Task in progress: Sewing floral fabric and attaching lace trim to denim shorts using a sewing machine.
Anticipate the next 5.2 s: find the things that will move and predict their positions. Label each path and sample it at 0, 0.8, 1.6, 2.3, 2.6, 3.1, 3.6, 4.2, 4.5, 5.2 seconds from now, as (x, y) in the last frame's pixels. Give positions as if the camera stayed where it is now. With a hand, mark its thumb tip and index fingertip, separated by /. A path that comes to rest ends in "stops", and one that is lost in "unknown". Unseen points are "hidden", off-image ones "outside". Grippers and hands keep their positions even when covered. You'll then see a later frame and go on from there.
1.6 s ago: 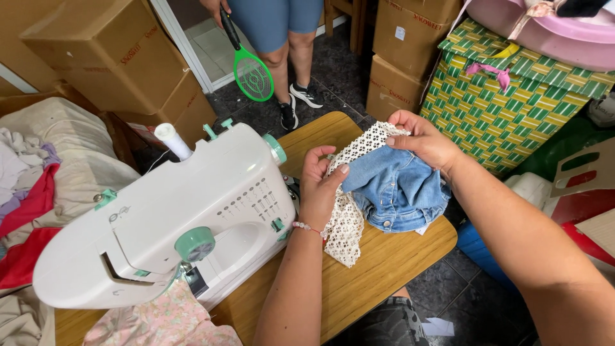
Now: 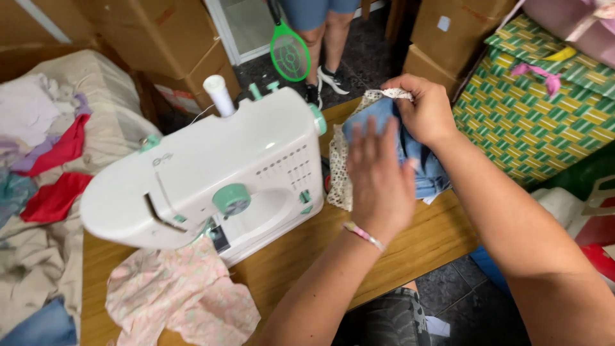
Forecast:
blue denim shorts: (415, 154) (318, 197) stops
white lace trim: (339, 159) (319, 218) stops
pink floral fabric: (181, 293) (181, 293) (154, 319) (158, 316) (158, 315) (159, 313) (161, 311) (158, 310) stops
left hand: (409, 164)/(392, 122) (173, 281)/(189, 261) (217, 301)/(196, 262) (220, 302)/(201, 264) (220, 301)/(200, 264) (217, 300)/(197, 263) (217, 309)/(191, 265) (214, 314)/(192, 269) (215, 312)/(192, 266) (215, 320)/(192, 268)
right hand: (392, 94)/(382, 84) (329, 234)/(324, 221) (205, 302)/(205, 301) (208, 302)/(205, 298) (207, 299)/(205, 298) (209, 294)/(207, 294) (210, 291)/(206, 293) (210, 292)/(205, 292) stops

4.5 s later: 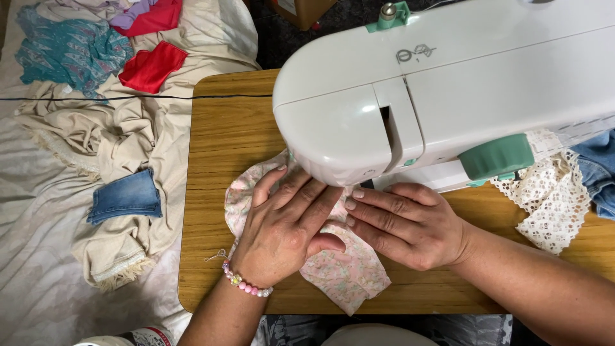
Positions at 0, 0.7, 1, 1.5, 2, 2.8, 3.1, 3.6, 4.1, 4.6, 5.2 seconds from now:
pink floral fabric: (311, 229) (311, 227) (311, 227) (310, 224) (313, 222) (313, 219) (313, 219) (314, 217) (313, 215) (311, 214) (308, 211)
left hand: (351, 247)/(339, 187) (355, 257)/(341, 190) (353, 254)/(341, 189) (352, 250)/(340, 187) (351, 249)/(337, 184) (355, 262)/(341, 189) (355, 253)/(340, 188) (353, 250)/(338, 185) (351, 248)/(336, 180) (356, 265)/(343, 196) (353, 253)/(339, 191)
right hand: (363, 229)/(352, 226) (365, 230)/(348, 221) (363, 231)/(349, 224) (365, 230)/(350, 222) (363, 227)/(349, 218) (362, 224)/(349, 212) stops

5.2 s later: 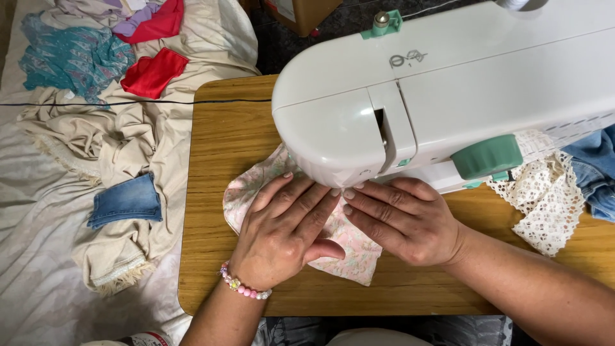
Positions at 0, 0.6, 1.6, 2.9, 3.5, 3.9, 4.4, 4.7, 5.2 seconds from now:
pink floral fabric: (307, 212) (304, 210) (302, 205) (302, 202) (300, 199) (301, 203) (296, 200) stops
left hand: (350, 254)/(337, 193) (349, 250)/(335, 190) (351, 241)/(333, 183) (349, 238)/(330, 178) (346, 253)/(333, 187) (321, 215)/(302, 177) (349, 251)/(340, 191) (349, 252)/(343, 191) (350, 250)/(340, 187)
right hand: (366, 224)/(347, 211) (365, 225)/(347, 212) (363, 221)/(350, 211) (366, 222)/(349, 210) (361, 225)/(346, 214) (353, 219)/(353, 225) (360, 227)/(353, 229) (360, 230)/(353, 226) (361, 228)/(352, 223)

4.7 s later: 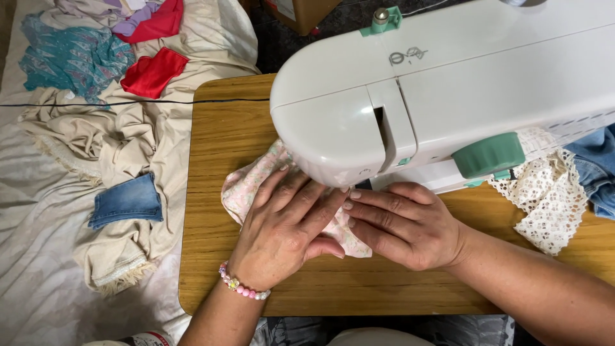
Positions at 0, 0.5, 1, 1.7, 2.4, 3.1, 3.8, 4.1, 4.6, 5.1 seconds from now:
pink floral fabric: (295, 199) (295, 198) (295, 197) (295, 196) (294, 194) (293, 192) (285, 191) stops
left hand: (350, 251)/(343, 190) (351, 250)/(340, 186) (350, 248)/(336, 183) (349, 243)/(334, 178) (346, 240)/(331, 176) (345, 234)/(329, 170) (355, 263)/(342, 197) (354, 257)/(340, 195) (352, 250)/(340, 190) (350, 247)/(338, 187)
right hand: (360, 229)/(353, 226) (361, 228)/(353, 222) (360, 223)/(353, 220) (361, 223)/(353, 218) (360, 220)/(354, 216) (361, 219)/(355, 215) (357, 221)/(355, 216) (357, 223)/(355, 215) (353, 222)/(352, 212) (357, 224)/(355, 216)

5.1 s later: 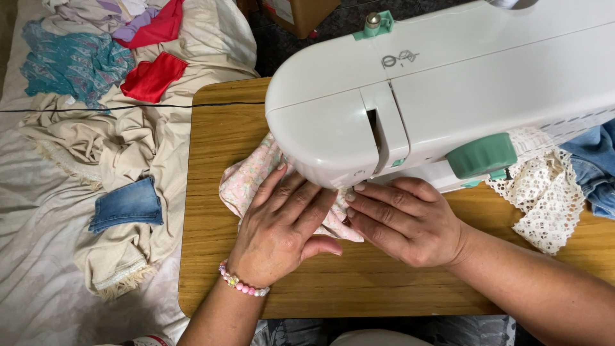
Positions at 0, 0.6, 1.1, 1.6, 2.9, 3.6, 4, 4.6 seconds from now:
left hand: (348, 249)/(335, 189) (346, 240)/(334, 188) (342, 233)/(323, 198) (348, 244)/(336, 191) (346, 236)/(336, 183) (343, 233)/(327, 182) (342, 232)/(326, 177) (339, 228)/(321, 171)

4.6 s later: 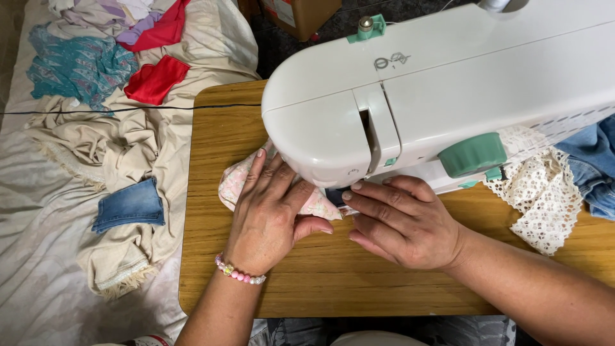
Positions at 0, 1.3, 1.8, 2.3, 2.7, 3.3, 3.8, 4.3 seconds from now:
pink floral fabric: (274, 185) (277, 202) (278, 204) (270, 204) (268, 207) (267, 227) (266, 230) (262, 228)
left hand: (337, 228)/(320, 171) (304, 142)/(311, 130) (292, 146)/(297, 143) (250, 168)/(253, 169) (263, 164)/(267, 162) (279, 179)/(278, 181) (275, 182)/(279, 181) (267, 179)/(269, 183)
right hand: (347, 234)/(360, 223) (368, 132)/(357, 126) (387, 182)/(372, 174) outside (611, 48)/(559, 26) outside/(572, 36) outside (602, 76)/outside

